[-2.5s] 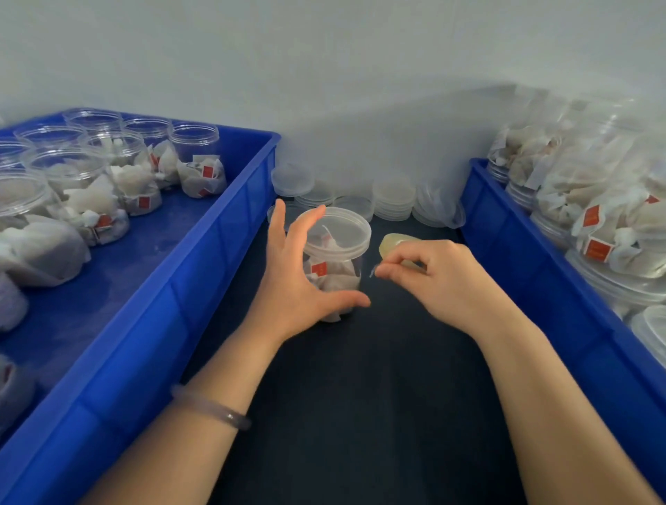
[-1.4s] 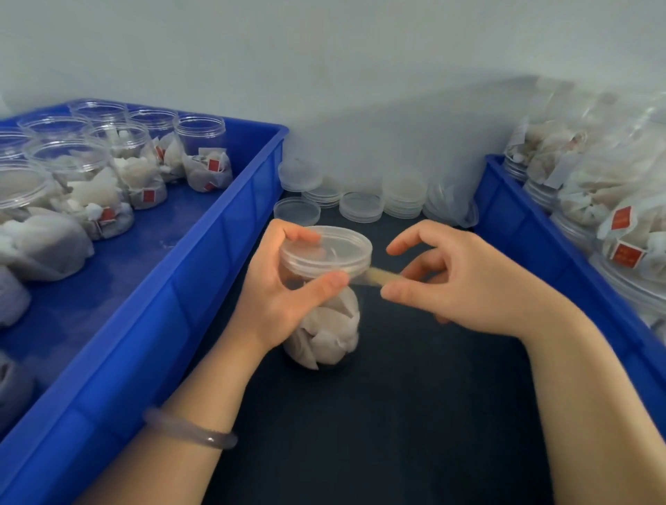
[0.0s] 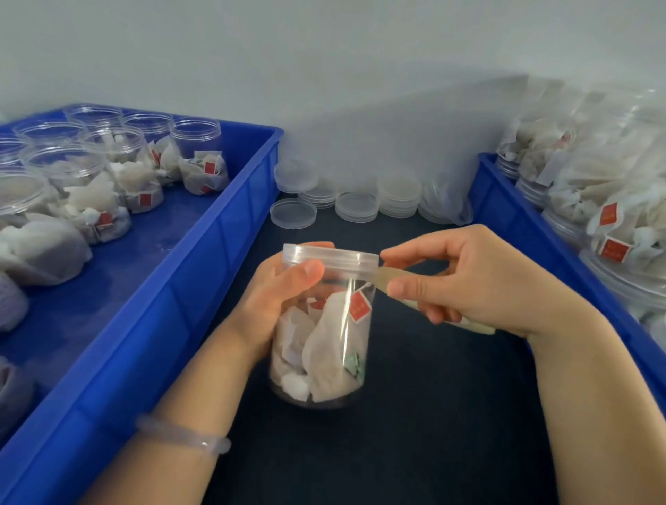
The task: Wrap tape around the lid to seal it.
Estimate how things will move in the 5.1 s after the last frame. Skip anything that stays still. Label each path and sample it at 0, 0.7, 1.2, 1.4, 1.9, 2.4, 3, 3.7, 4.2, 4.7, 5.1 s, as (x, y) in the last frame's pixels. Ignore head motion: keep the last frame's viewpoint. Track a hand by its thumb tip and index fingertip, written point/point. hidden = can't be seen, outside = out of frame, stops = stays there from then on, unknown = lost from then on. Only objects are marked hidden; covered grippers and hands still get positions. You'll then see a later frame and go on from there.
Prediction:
clear lidded jar of tea bags: (324, 325) (340, 303) (318, 305) (326, 309) (334, 320) (321, 318) (330, 323) (343, 339) (341, 312) (343, 289) (340, 267)
roll of clear tape: (432, 302) (422, 290) (411, 307) (425, 297) (418, 319) (412, 294) (415, 293) (436, 312) (424, 294) (462, 301) (448, 323)
left hand: (331, 275)/(336, 251) (350, 254)/(338, 228) (319, 249)/(321, 252) (327, 250)/(341, 256) (311, 244)/(343, 242) (320, 265)/(331, 245) (310, 250)/(327, 237) (351, 303)/(362, 258) (398, 331)/(377, 248) (388, 267)/(382, 242) (406, 269)/(383, 222)
right hand: (394, 286)/(370, 257) (374, 287)/(368, 255) (369, 282)/(360, 248) (379, 262)/(363, 264) (370, 265)/(339, 254) (370, 307)/(345, 255) (364, 284)/(350, 255) (369, 328)/(345, 259) (365, 323)/(345, 236) (397, 292)/(411, 248) (376, 310)/(415, 265)

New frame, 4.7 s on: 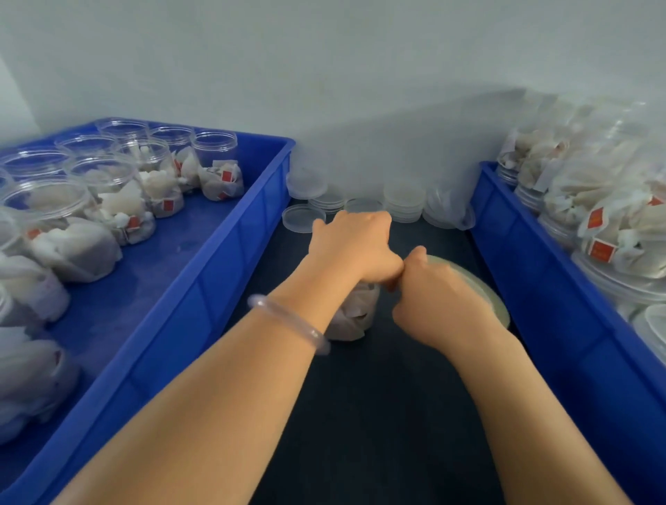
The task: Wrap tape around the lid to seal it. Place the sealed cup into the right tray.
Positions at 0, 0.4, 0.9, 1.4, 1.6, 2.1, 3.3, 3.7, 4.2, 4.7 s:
clear lidded jar of tea bags: (352, 286) (348, 267) (342, 264) (337, 273) (337, 275) (328, 281) (385, 306) outside outside outside
roll of clear tape: (460, 297) (447, 318) (430, 320) stops
left hand: (393, 266)/(387, 244) (409, 269)/(388, 225) (366, 293)/(334, 237) (354, 288)/(329, 244) (356, 283)/(330, 248) (333, 274)/(320, 251) (374, 235)/(390, 234) outside outside outside
right hand: (401, 289)/(414, 250) (382, 307)/(418, 266) (355, 266)/(372, 229) (378, 248)/(375, 234) (383, 245)/(375, 238) (371, 240)/(365, 241) (419, 240)/(388, 250) outside unknown

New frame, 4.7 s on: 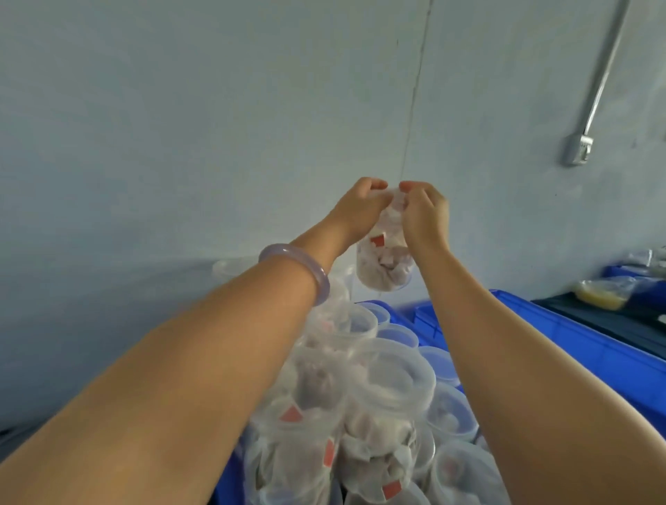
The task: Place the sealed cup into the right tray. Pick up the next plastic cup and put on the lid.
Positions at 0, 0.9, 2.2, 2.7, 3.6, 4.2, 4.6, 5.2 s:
clear lidded jar of tea bags: (386, 241) (355, 289) hidden hidden hidden hidden hidden hidden
translucent round plastic lid: (15, 461) (15, 461) (15, 461) outside outside outside outside outside
translucent round plastic lid: (15, 477) (15, 477) (15, 477) outside outside hidden hidden hidden
left hand: (387, 196)/(387, 185) (334, 253)/(344, 241) unknown
right hand: (408, 196)/(395, 184) (353, 259)/(353, 245) unknown

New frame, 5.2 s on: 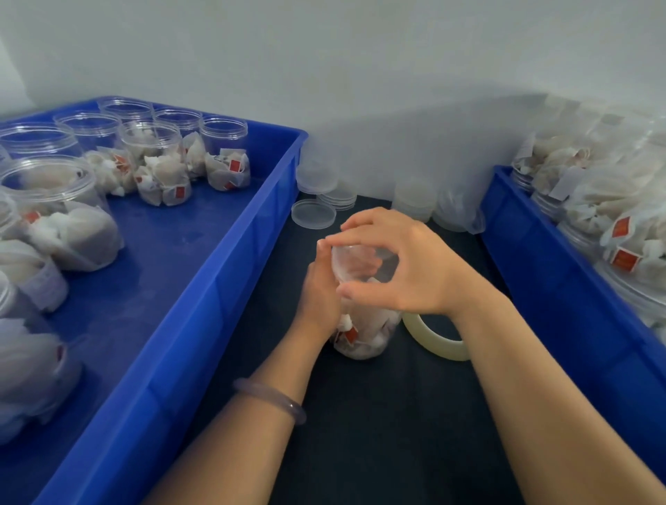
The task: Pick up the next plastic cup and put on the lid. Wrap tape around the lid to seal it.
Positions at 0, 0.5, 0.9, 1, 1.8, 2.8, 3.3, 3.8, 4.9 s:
roll of clear tape: (443, 327) (443, 327) (443, 327) (443, 327) (433, 316) (419, 328) (436, 302) (423, 268) (418, 276)
clear plastic jar of tea bags: (364, 302) (365, 299) (369, 300) (369, 302) (364, 270) (364, 270) (364, 270) (364, 268) (357, 282)
translucent round plastic lid: (368, 261) (370, 259) (374, 261) (375, 261) (366, 239) (366, 239) (366, 239) (363, 240) (358, 246)
left hand: (327, 234)/(372, 238) (329, 250)/(355, 269) (325, 247)/(371, 271) (326, 249)/(367, 286) (366, 277)/(370, 268) (399, 325)/(402, 314) (387, 305)/(391, 320) (419, 306)/(364, 240) (396, 290)/(356, 241)
right hand: (336, 284)/(323, 241) (328, 266)/(344, 219) (337, 289)/(332, 231) (337, 274)/(340, 226) (415, 339)/(413, 319) (389, 357)/(397, 318) (420, 318)/(420, 317) (393, 275)/(398, 285) (380, 272)/(399, 251)

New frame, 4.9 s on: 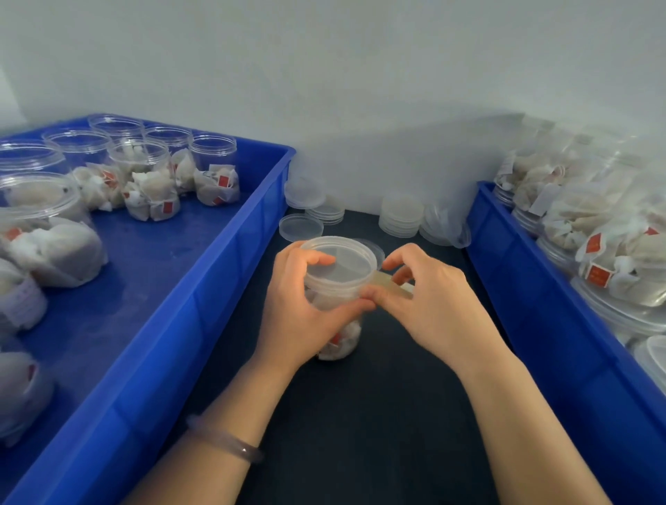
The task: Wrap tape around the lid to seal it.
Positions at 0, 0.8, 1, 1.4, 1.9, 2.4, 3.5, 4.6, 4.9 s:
roll of clear tape: (401, 292) (424, 328) (432, 340) (425, 326) (418, 311) (455, 340) (432, 316) (422, 313) (432, 323)
clear plastic jar of tea bags: (336, 299) (334, 344) (340, 347) (338, 317) (332, 319) (349, 351) (345, 352) (337, 329) (342, 338)
translucent round plastic lid: (338, 262) (342, 282) (350, 285) (346, 265) (341, 267) (365, 292) (354, 295) (345, 283) (347, 292)
left hand: (373, 307)/(334, 258) (338, 301)/(336, 264) (344, 299)/(340, 274) (365, 301)/(335, 253) (352, 284)/(340, 264) (361, 306)/(367, 294) (364, 314)/(367, 287) (368, 321)/(337, 253) (371, 332)/(346, 258)
right hand: (358, 289)/(378, 268) (383, 298)/(371, 268) (384, 301)/(365, 318) (359, 282)/(379, 319) (384, 290)/(368, 276) (385, 313)/(357, 284) (376, 327)/(356, 271) (377, 317)/(358, 268) (357, 336)/(348, 281)

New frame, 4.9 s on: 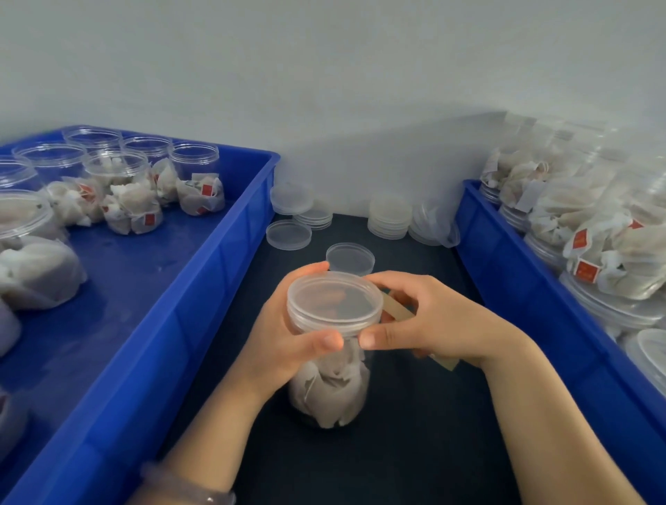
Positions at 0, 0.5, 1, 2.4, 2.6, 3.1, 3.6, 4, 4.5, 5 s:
roll of clear tape: (421, 331) (396, 325) (402, 327) (407, 330) (401, 327) (400, 306) (408, 312) (444, 324) (406, 331) (384, 333)
clear plastic jar of tea bags: (332, 349) (323, 336) (322, 332) (320, 320) (319, 319) (322, 317) (320, 314) (328, 305) (318, 293) (315, 295)
translucent round plastic lid: (335, 301) (331, 290) (327, 283) (326, 283) (322, 283) (334, 275) hidden hidden hidden (316, 259)
left hand: (359, 344)/(333, 265) (344, 325)/(313, 263) (341, 314)/(318, 264) (361, 336)/(304, 231) (343, 329)/(317, 247) (380, 334)/(369, 252) (349, 286)/(358, 267) (383, 279)/(359, 258) (368, 302)/(350, 244) (288, 258)/(308, 255)
right hand: (346, 348)/(335, 290) (362, 324)/(342, 289) (362, 321)/(346, 277) (341, 322)/(331, 274) (357, 328)/(342, 277) (353, 311)/(342, 265) (349, 319)/(351, 261) (380, 312)/(387, 251) (342, 342)/(375, 292) (328, 305)/(347, 259)

